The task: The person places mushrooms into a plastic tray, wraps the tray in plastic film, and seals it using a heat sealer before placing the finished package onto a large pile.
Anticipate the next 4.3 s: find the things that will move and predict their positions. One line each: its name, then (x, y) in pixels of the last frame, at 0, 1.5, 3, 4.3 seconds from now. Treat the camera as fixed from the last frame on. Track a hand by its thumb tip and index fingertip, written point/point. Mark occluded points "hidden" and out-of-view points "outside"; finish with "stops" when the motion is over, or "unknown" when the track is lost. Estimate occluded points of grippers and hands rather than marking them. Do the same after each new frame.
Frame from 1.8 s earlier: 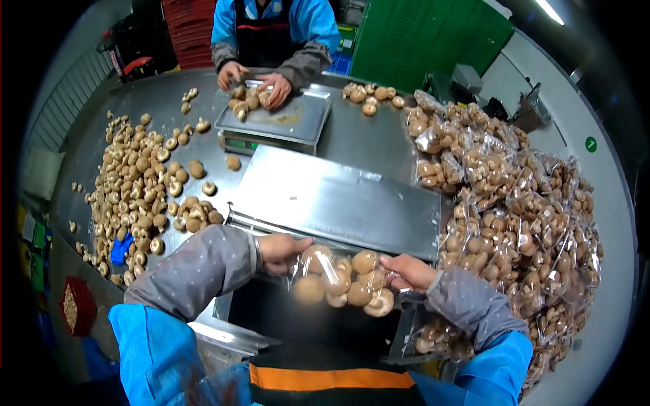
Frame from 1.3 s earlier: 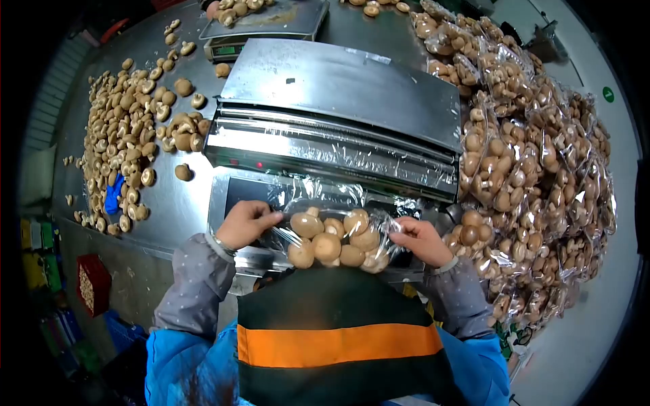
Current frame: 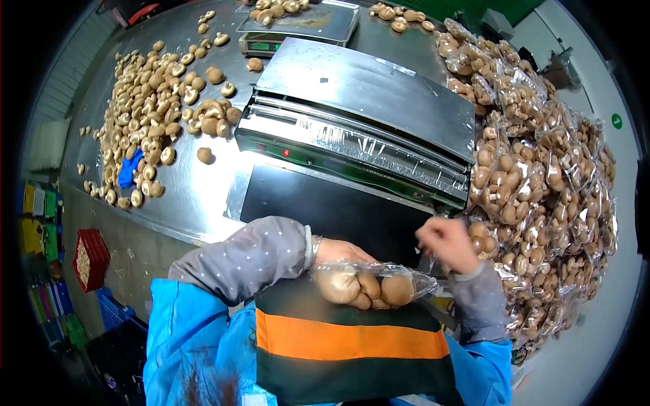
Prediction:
clear tray of mushrooms: (368, 286) (427, 280) (407, 309) (571, 313)
left hand: (378, 272)/(396, 286) (424, 294)/(446, 267) (417, 315)/(437, 298) (447, 273)/(448, 269)
right hand: (416, 242)/(412, 240) (470, 301)/(482, 281) (421, 295)/(425, 285) (583, 324)/(579, 325)

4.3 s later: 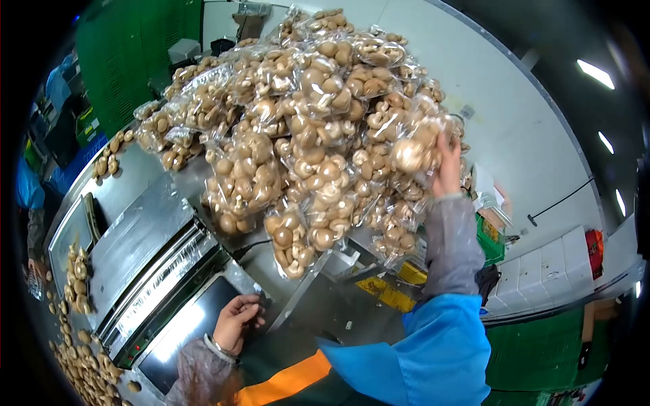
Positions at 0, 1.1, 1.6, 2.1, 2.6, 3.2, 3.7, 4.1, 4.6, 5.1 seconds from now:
clear tray of mushrooms: (78, 279) (73, 274) (120, 249) (119, 252) (117, 252) (106, 258) (106, 258) (131, 252) (164, 309) (201, 348)
clear plastic wrapping film: (157, 289) (157, 289) (157, 289) (157, 289) (157, 289) (159, 291) (109, 255) (142, 241) (173, 290) (195, 318)
left hand: (254, 307)/(257, 299) (71, 275)/(60, 283) (122, 262)/(104, 238) (121, 277)/(101, 239) (124, 273)/(102, 238) (109, 329)/(112, 313) (47, 283)/(53, 281) (103, 256)/(104, 256) (138, 308)/(150, 330) (171, 365)/(175, 374)
right hand: (440, 136)/(445, 135) (166, 154)/(165, 147) (119, 251)/(106, 230) (136, 260)/(110, 235) (136, 258)/(111, 236) (191, 243)/(177, 250) (136, 144)/(133, 151) (137, 210)/(142, 213) (164, 259)/(182, 275) (216, 304)/(225, 308)

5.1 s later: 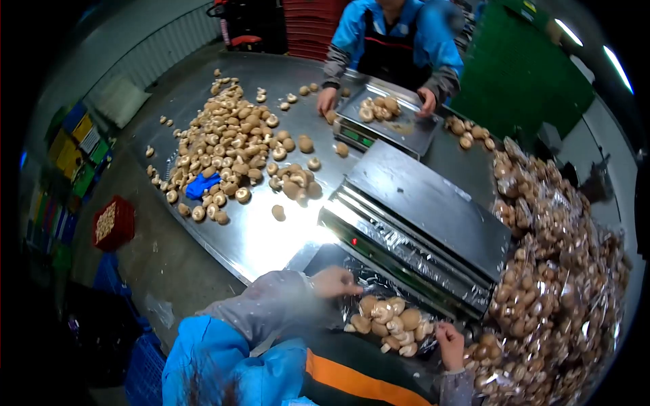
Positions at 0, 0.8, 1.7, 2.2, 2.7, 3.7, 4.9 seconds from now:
clear tray of mushrooms: (391, 323) (401, 331) (464, 389) outside hidden hidden hidden
clear plastic wrapping film: (398, 296) (415, 255) stops
left hand: (358, 290)/(344, 291) (392, 287)/(392, 289) (461, 355)/(454, 361) (472, 374)/(471, 370) (465, 360)/(463, 365) (285, 199)/(286, 197) (373, 111)/(359, 97)
right hand: (438, 329)/(433, 335) (418, 332)/(416, 335) (453, 395)/(472, 379) outside unknown

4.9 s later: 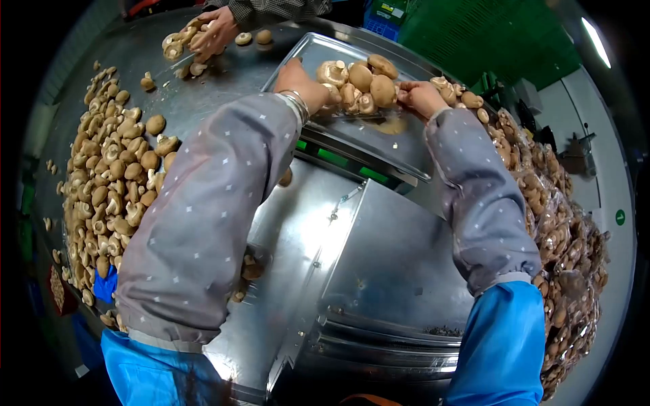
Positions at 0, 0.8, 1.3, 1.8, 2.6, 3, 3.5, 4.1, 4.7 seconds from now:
clear tray of mushrooms: (355, 85) (476, 305) (473, 305) (473, 305) (403, 403) outside outside outside outside
clear plastic wrapping film: (422, 332) (422, 332) (428, 337) (453, 255) (397, 363) (391, 375) (386, 371) (416, 336) (416, 336)
left hand: (337, 98)/(300, 65) (447, 326)/(442, 272) (397, 371)/(415, 360) (453, 241)/(449, 233) (398, 386)/(368, 389) (364, 403)/(353, 405) (351, 396)/(342, 401) outside (332, 394)/(327, 398)
right hand: (398, 92)/(390, 88) (502, 323)/(501, 310) (490, 368)/(489, 366) (528, 275)/(524, 268) (444, 385)/(436, 387) (448, 399)/(438, 400) (442, 393)/(441, 397) (470, 401)/outside (442, 387)/(446, 392)

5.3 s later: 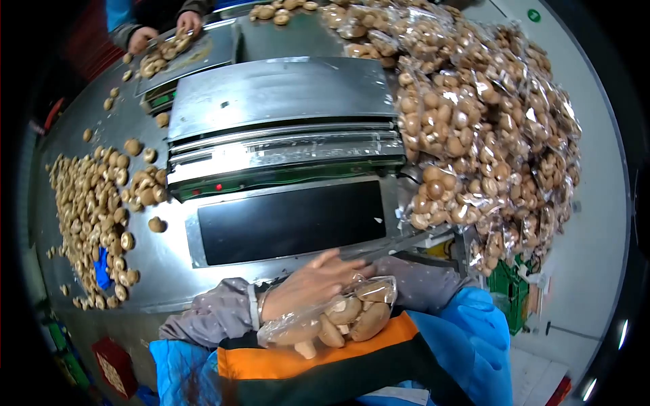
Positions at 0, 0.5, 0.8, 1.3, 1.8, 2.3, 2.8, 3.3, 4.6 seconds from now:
clear tray of mushrooms: (330, 317) (362, 256) (503, 148) hidden hidden hidden hidden hidden hidden
clear tray of mushrooms: (166, 53) (166, 53) (166, 53) (166, 53) (166, 53) (166, 53) (165, 52) (171, 49) (302, 84)
left hand: (339, 293)/(363, 272) (352, 255)/(362, 263) (347, 238)/(354, 244) (311, 232)/(321, 233) (166, 279)/(165, 274) (107, 125)/(105, 122) (155, 64)/(136, 69) (155, 66)/(143, 67) (295, 85)/(285, 59)
right hand: (310, 280)/(313, 273) (396, 273)/(395, 221) (523, 142)/(517, 132) (471, 114)/(483, 97) (410, 87)/(414, 60) (199, 31)/(199, 28) (182, 20)/(193, 23) (182, 20)/(183, 25) (322, 86)/(324, 66)

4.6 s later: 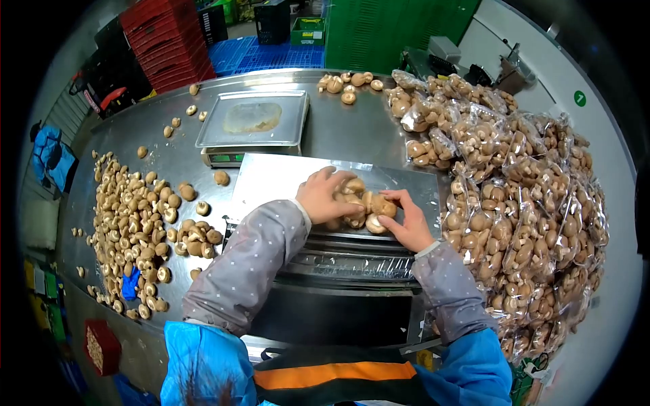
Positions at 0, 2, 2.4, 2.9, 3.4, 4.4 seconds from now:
clear tray of mushrooms: (364, 205) (353, 204) (356, 203) (340, 318) (334, 328) outside
clear plastic wrapping film: (340, 266) (349, 182) (356, 200) (339, 296) (336, 306) (336, 251)
left hand: (357, 210)/(352, 175) (290, 156)/(296, 153) (320, 175)/(313, 192) (306, 293)/(294, 312) (271, 302)/(270, 316) outside/(361, 397)
right hand: (381, 216)/(387, 195) (420, 162)/(416, 158) (389, 179)/(392, 196) (374, 294)/(384, 311) (396, 320)/(393, 327) (328, 368)/(328, 368)

